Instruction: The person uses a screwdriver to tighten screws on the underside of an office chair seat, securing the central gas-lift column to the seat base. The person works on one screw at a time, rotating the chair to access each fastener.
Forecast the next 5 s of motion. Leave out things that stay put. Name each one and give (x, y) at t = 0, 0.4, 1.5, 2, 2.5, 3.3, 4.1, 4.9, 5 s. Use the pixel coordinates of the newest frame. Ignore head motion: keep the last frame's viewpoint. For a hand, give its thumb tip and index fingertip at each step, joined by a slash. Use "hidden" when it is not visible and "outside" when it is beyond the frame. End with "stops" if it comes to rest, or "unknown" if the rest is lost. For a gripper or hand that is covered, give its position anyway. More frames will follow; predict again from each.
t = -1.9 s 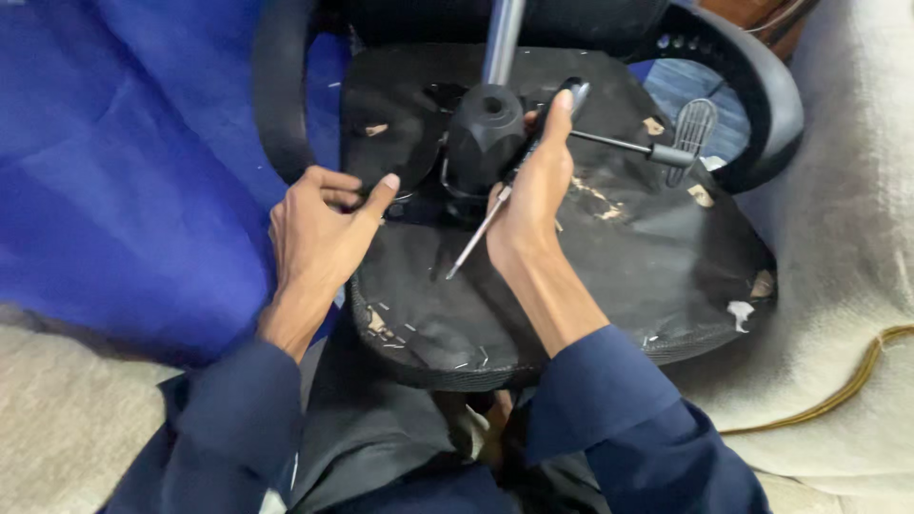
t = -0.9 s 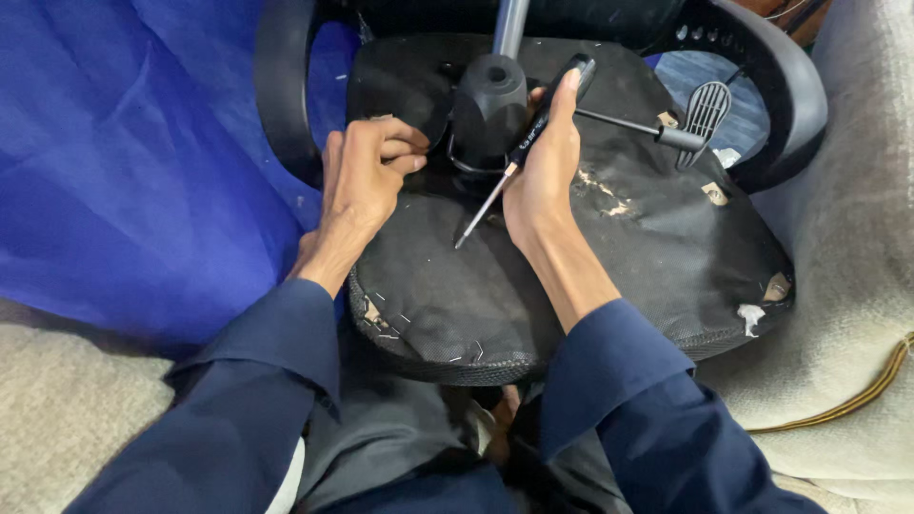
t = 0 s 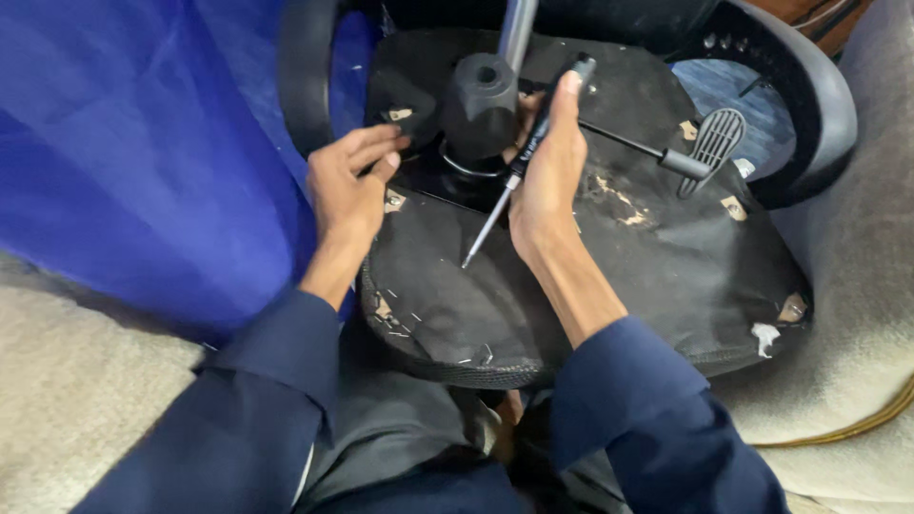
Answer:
black-handled screwdriver: (533, 143) (539, 98) (472, 102) (473, 99) (444, 73) (452, 70) (449, 76) (460, 82) (470, 75)
left hand: (394, 157)/(393, 128) (388, 165)/(385, 143) (395, 154)/(397, 141) (378, 151)/(397, 149) (415, 166)/(416, 143) (403, 164)/(411, 128) (419, 163)/(418, 143) (424, 141)/(413, 109) (420, 132)/(409, 87)
right hand: (577, 76)/(528, 110) (511, 75)/(506, 93) (440, 121)/(478, 82) (434, 118)/(475, 71) (416, 115)/(471, 29) (413, 111)/(447, 74) (423, 119)/(439, 101) (442, 86)/(468, 100) (435, 76)/(464, 78)

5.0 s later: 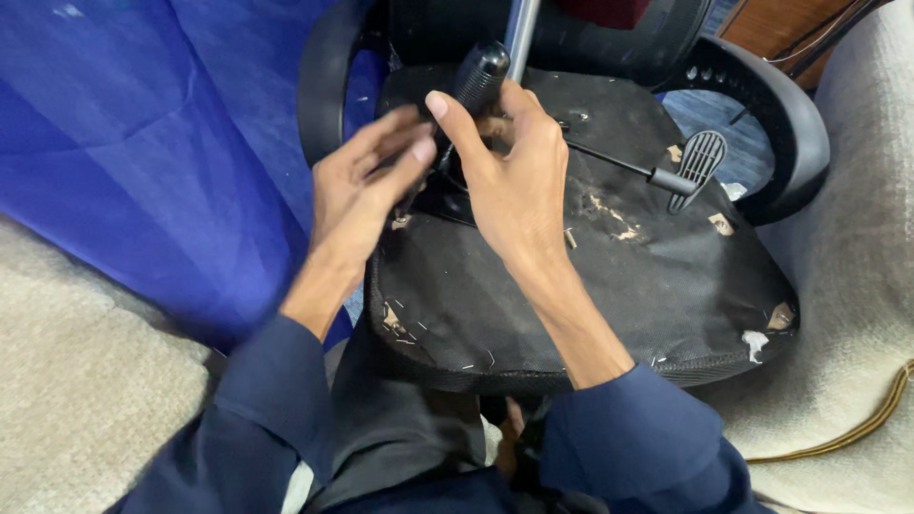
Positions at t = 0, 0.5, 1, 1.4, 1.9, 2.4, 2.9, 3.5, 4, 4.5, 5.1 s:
black-handled screwdriver: (467, 100) (466, 101) (471, 115) (472, 106) (453, 105) (437, 109) (429, 97) stops
left hand: (423, 150)/(413, 112) (426, 153)/(412, 116) (448, 168)/(438, 132) (437, 158)/(432, 141) (427, 144)/(442, 157) (413, 127)/(431, 133) (407, 112)/(426, 123) (409, 99)/(441, 111) (419, 99)/(433, 95) (419, 105)/(427, 102) (428, 111)/(434, 118)
right hand: (436, 100)/(462, 102) (441, 109)/(470, 68) (451, 110)/(482, 69) (451, 109)/(494, 61) (444, 109)/(461, 52) (443, 78)/(447, 45) (444, 57)/(446, 19) (441, 56)/(435, 30) (426, 54)/(427, 38) (425, 53)/(426, 40) (423, 60)/(425, 48)

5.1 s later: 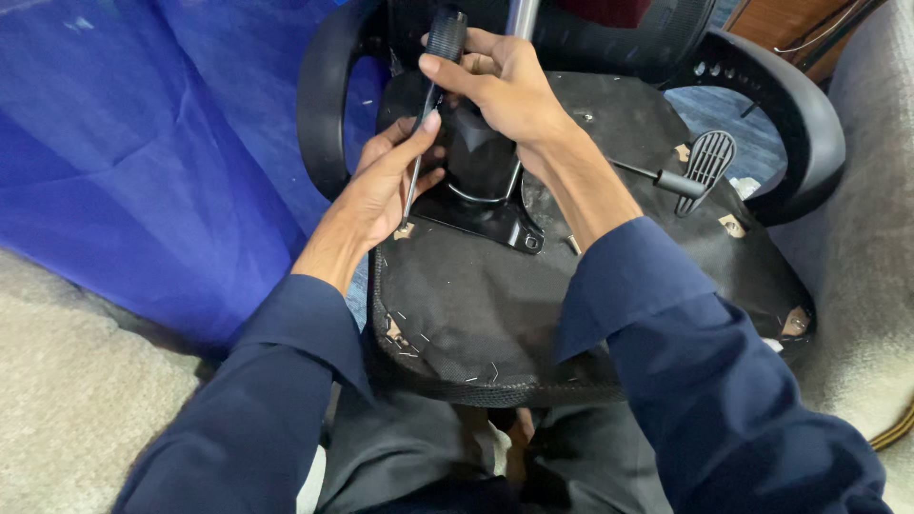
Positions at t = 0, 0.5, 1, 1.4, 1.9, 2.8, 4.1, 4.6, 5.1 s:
left hand: (434, 119)/(440, 125) (433, 120)/(437, 123) (427, 116)/(447, 115) (415, 106)/(444, 118) (411, 104)/(439, 124) (417, 121)/(434, 108) (431, 126)/(433, 114) (432, 121)/(437, 111) (432, 118)/(435, 109)
right hand: (428, 68)/(429, 56) (425, 58)/(429, 68) (435, 61)/(432, 56) (435, 53)/(438, 35) (430, 52)/(434, 44) (440, 42)/(440, 24) (426, 73)/(438, 52) (429, 60)/(441, 69) (437, 58)/(446, 82)

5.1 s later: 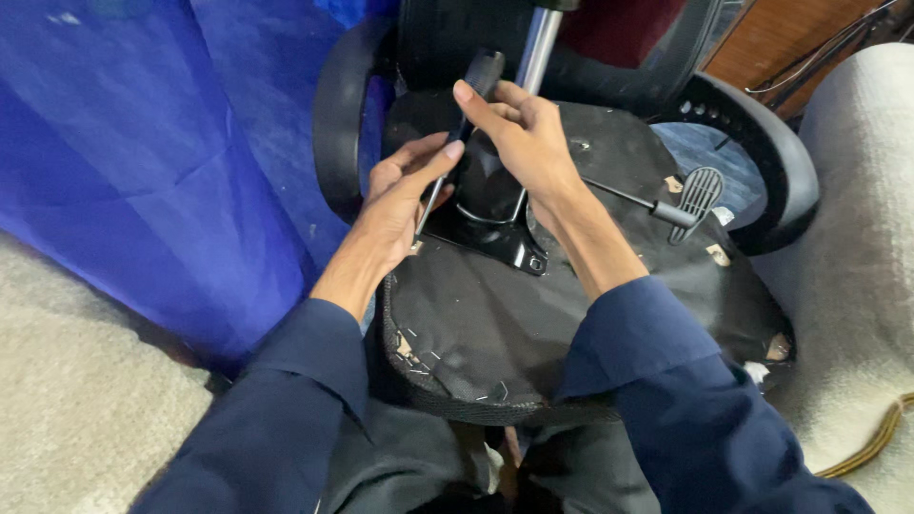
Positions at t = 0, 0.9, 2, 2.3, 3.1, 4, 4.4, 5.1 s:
left hand: (452, 152)/(451, 139) (440, 138)/(463, 147) (448, 155)/(444, 142) (437, 142)/(451, 143) (429, 142)/(441, 146) (420, 137)/(446, 148) stops
right hand: (462, 96)/(466, 116) (464, 107)/(466, 98) (453, 110)/(455, 110) (464, 105)/(461, 75) (449, 115)/(450, 107) (464, 103)/(463, 73) (451, 112)/(445, 96) (460, 104)/(458, 71)

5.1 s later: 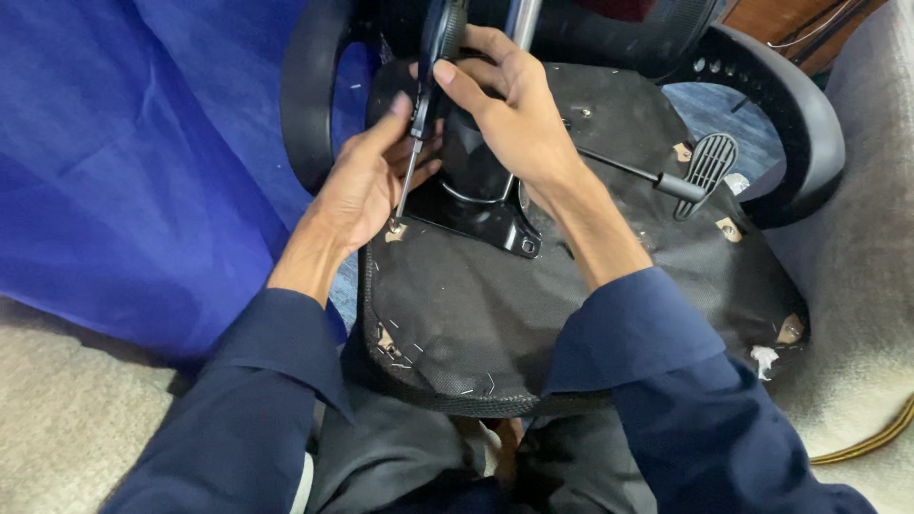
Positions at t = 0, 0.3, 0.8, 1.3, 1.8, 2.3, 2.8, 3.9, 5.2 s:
left hand: (400, 102)/(429, 117) (413, 113)/(421, 115) (419, 117)/(426, 119) (416, 119)/(425, 113) (411, 110)/(429, 116) (409, 112)/(429, 110) (415, 110)/(435, 119) (412, 109)/(437, 122) (423, 126)/(427, 113)
right hand: (437, 64)/(437, 26) (426, 88)/(446, 100) (426, 80)/(430, 74) (436, 71)/(436, 50) (449, 56)/(440, 44) (454, 60)/(449, 29) (450, 64)/(451, 28) (452, 61)/(456, 29) (436, 60)/(434, 47)

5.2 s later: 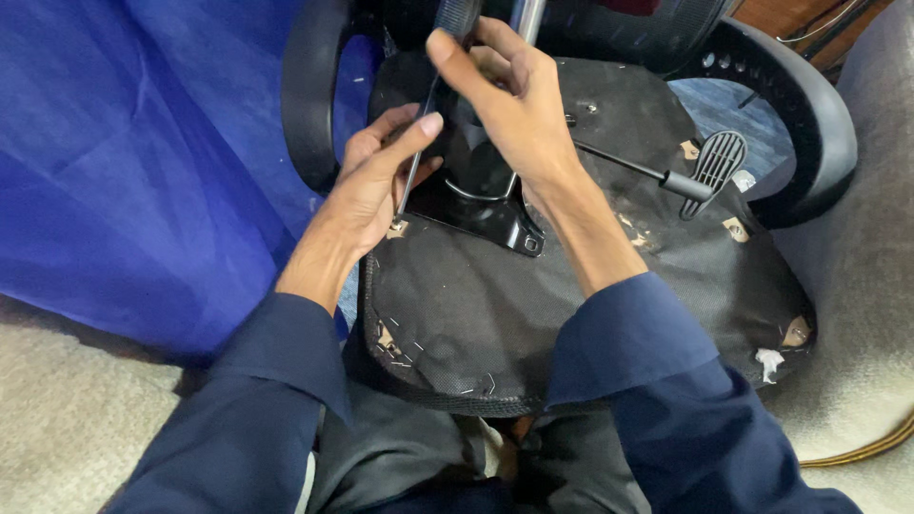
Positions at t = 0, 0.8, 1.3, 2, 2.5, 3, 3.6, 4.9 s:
left hand: (427, 121)/(431, 107) (403, 103)/(435, 121) (395, 101)/(432, 117) (413, 112)/(423, 109) (413, 111)/(422, 109) (416, 115)/(426, 106) (425, 117)/(429, 112) (427, 114)/(434, 103)
right hand: (441, 53)/(439, 39) (447, 53)/(462, 9) (449, 52)/(457, 13) (455, 43)/(441, 26) (454, 40)/(442, 34) (447, 47)/(435, 18) (451, 46)/(436, 40) (437, 59)/(461, 23)

